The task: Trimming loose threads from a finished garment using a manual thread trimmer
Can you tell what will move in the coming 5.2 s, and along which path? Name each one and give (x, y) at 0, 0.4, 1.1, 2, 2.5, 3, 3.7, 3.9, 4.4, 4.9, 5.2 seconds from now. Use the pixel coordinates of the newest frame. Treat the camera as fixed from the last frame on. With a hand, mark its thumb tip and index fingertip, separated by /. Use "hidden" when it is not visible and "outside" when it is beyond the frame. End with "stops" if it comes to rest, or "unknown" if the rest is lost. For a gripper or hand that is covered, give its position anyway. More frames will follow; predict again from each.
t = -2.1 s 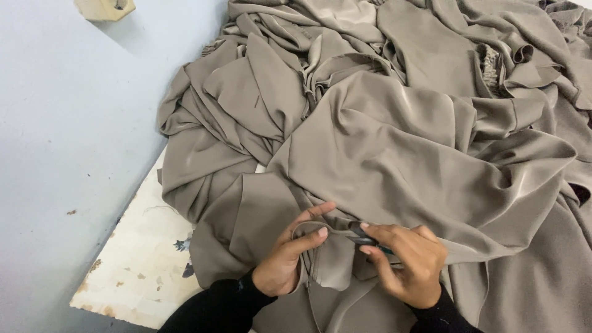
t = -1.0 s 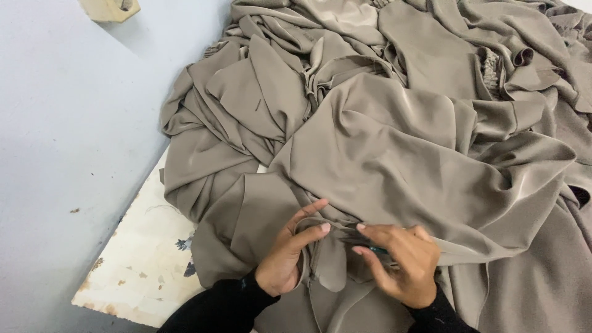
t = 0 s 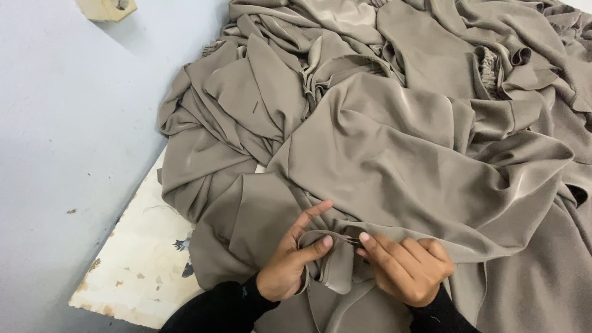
teal thread snips: (357, 243) (358, 241) (385, 235) (361, 243) (352, 248) (353, 248) (353, 249) (375, 250) (428, 231) (455, 225) (499, 210)
left hand: (332, 240)/(331, 203) (332, 239)/(331, 203) (330, 234)/(324, 198) (324, 234)/(325, 197) (328, 237)/(324, 193) (329, 239)/(325, 195) (332, 243)/(327, 196) (336, 247)/(334, 201) (301, 217)/(290, 227) (312, 215)/(308, 222) (300, 213)/(304, 217)
right hand: (362, 248)/(365, 235) (365, 246)/(365, 234) (369, 237)/(376, 225) (362, 244)/(370, 233) (355, 253)/(363, 236) (356, 251)/(363, 237) (354, 254)/(359, 240) (357, 254)/(357, 244) (406, 220)/(409, 223) (433, 206)/(440, 210) (484, 195)/(483, 202)

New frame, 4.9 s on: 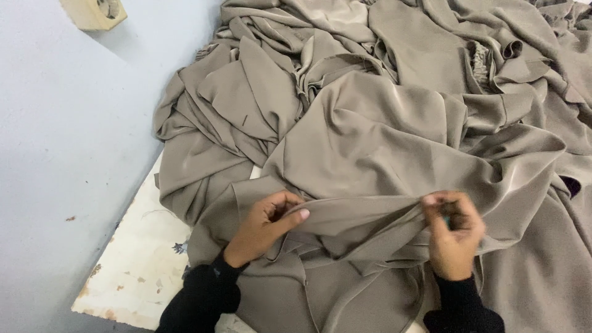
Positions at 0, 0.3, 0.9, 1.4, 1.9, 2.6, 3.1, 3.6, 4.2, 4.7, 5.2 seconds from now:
teal thread snips: (448, 218) (491, 202) (488, 224) (419, 251) (429, 247) (481, 212) (429, 211) (367, 238) (373, 245) (381, 234) (366, 237)
left hand: (306, 213)/(303, 219) (294, 212)/(298, 215) (267, 196)/(277, 194) (342, 254)/(353, 222) (342, 261)/(345, 231) (329, 255)/(331, 252) (313, 219)/(298, 227) (326, 235)/(320, 213) (334, 248)/(328, 213) (322, 226)/(321, 193) (321, 224)/(322, 194)
right hand: (426, 200)/(433, 203) (476, 187)/(476, 195) (470, 203)/(470, 212) (389, 245)/(390, 249) (406, 246)/(400, 251) (458, 200)/(457, 208) (408, 201)/(420, 197) (359, 236)/(362, 229) (360, 250)/(356, 236) (362, 236)/(372, 220) (358, 236)/(364, 228)

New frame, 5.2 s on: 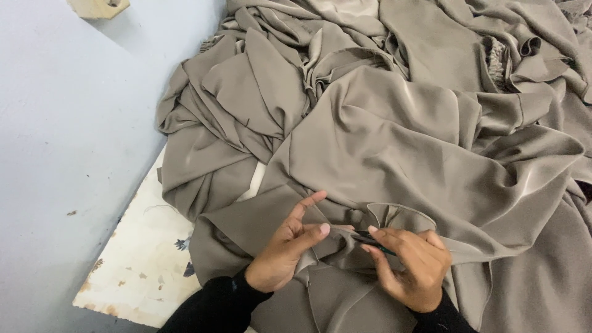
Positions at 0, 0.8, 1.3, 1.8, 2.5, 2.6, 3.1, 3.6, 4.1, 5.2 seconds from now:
teal thread snips: (374, 241) (397, 232) (380, 247) (364, 246) (358, 249) (358, 249) (373, 253) (402, 250) (474, 182) (327, 300)
taupe elastic-waist trousers: (392, 192) (392, 193) (392, 190) (392, 191) (392, 191) (392, 190) (393, 190) (394, 193) (386, 204) (371, 190)
left hand: (328, 227)/(329, 194) (326, 231)/(327, 196) (331, 238)/(344, 223) (329, 240)/(341, 224) (329, 241)/(331, 204) (329, 240)/(330, 205) (330, 240)/(328, 205) (317, 251)/(332, 209) (257, 219)/(276, 211) (191, 158)/(217, 128)
right hand: (366, 240)/(372, 232) (379, 236)/(389, 221) (370, 249)/(373, 235) (365, 250)/(369, 239) (362, 251)/(364, 239) (361, 251)/(363, 239) (359, 244)/(363, 249) (405, 245)/(381, 234) (445, 156)/(457, 165) (307, 319)/(308, 284)

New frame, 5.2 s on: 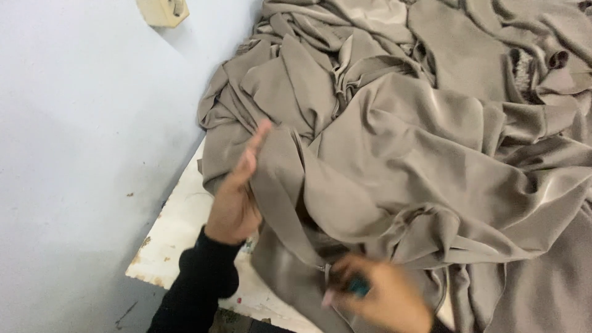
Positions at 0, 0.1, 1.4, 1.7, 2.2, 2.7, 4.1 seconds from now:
teal thread snips: (354, 287) (331, 330) (395, 277) (413, 269) outside (414, 213) hidden
taupe elastic-waist trousers: (402, 190) (399, 189) (402, 175) (385, 170) (394, 174) (375, 178) (352, 263)
left hand: (252, 153)/(269, 129) (220, 125)/(227, 95) (279, 197)/(295, 191) (195, 154)/(199, 146) (219, 159)/(204, 140) (217, 160)/(203, 144) (352, 222)/(357, 194)
right hand: (336, 301)/(337, 272) outside/(310, 295) (402, 265)/(400, 255) (406, 273)/(420, 240) (557, 155)/(548, 138) (396, 209)/(403, 186) unknown

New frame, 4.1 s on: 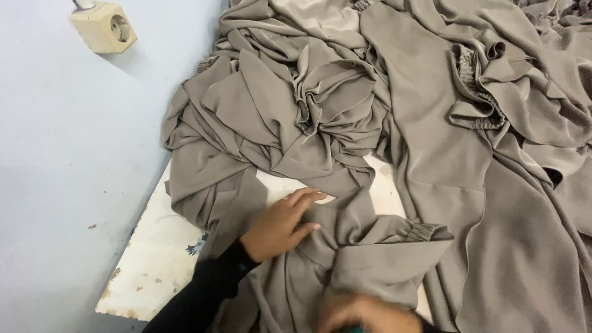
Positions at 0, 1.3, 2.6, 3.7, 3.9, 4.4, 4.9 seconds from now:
teal thread snips: hidden (443, 209) (511, 183) (401, 234) (449, 217) (448, 219) (380, 216)
taupe elastic-waist trousers: (324, 264) (314, 253) (344, 249) (329, 256) (332, 249) (329, 248) (310, 247)
left hand: (320, 224)/(323, 196) (267, 212)/(271, 202) (290, 220)/(280, 204) (333, 252)/(321, 231) (309, 228)/(287, 213) (293, 207)/(292, 204) (314, 209)/(303, 204)

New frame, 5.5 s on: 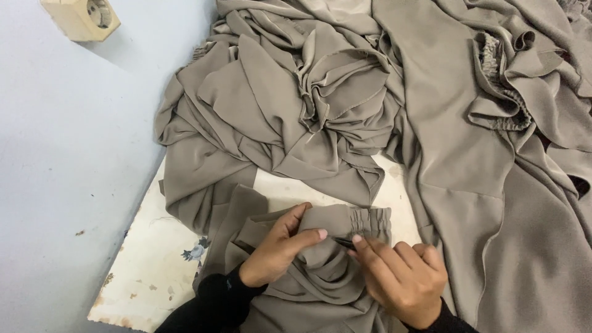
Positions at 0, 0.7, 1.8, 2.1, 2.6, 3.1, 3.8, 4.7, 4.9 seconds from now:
teal thread snips: (348, 244) (386, 238) (356, 252) (362, 272) (360, 257) (347, 240) (384, 242) (395, 236) (397, 225)
left hand: (325, 231)/(325, 221) (315, 238)/(313, 237) (303, 214)/(292, 191) (325, 247)/(331, 281) (332, 237)/(328, 239) (337, 241)/(332, 247) (324, 239)/(305, 225) (315, 244)/(316, 230) (296, 227)/(304, 214)
right hand: (354, 247)/(360, 237) (373, 241)/(373, 229) (377, 231)/(371, 234) (386, 253)/(374, 249) (341, 259)/(361, 236) (349, 241)/(355, 234) (367, 239)/(372, 234) (380, 238)/(383, 229) (378, 226)/(380, 214)

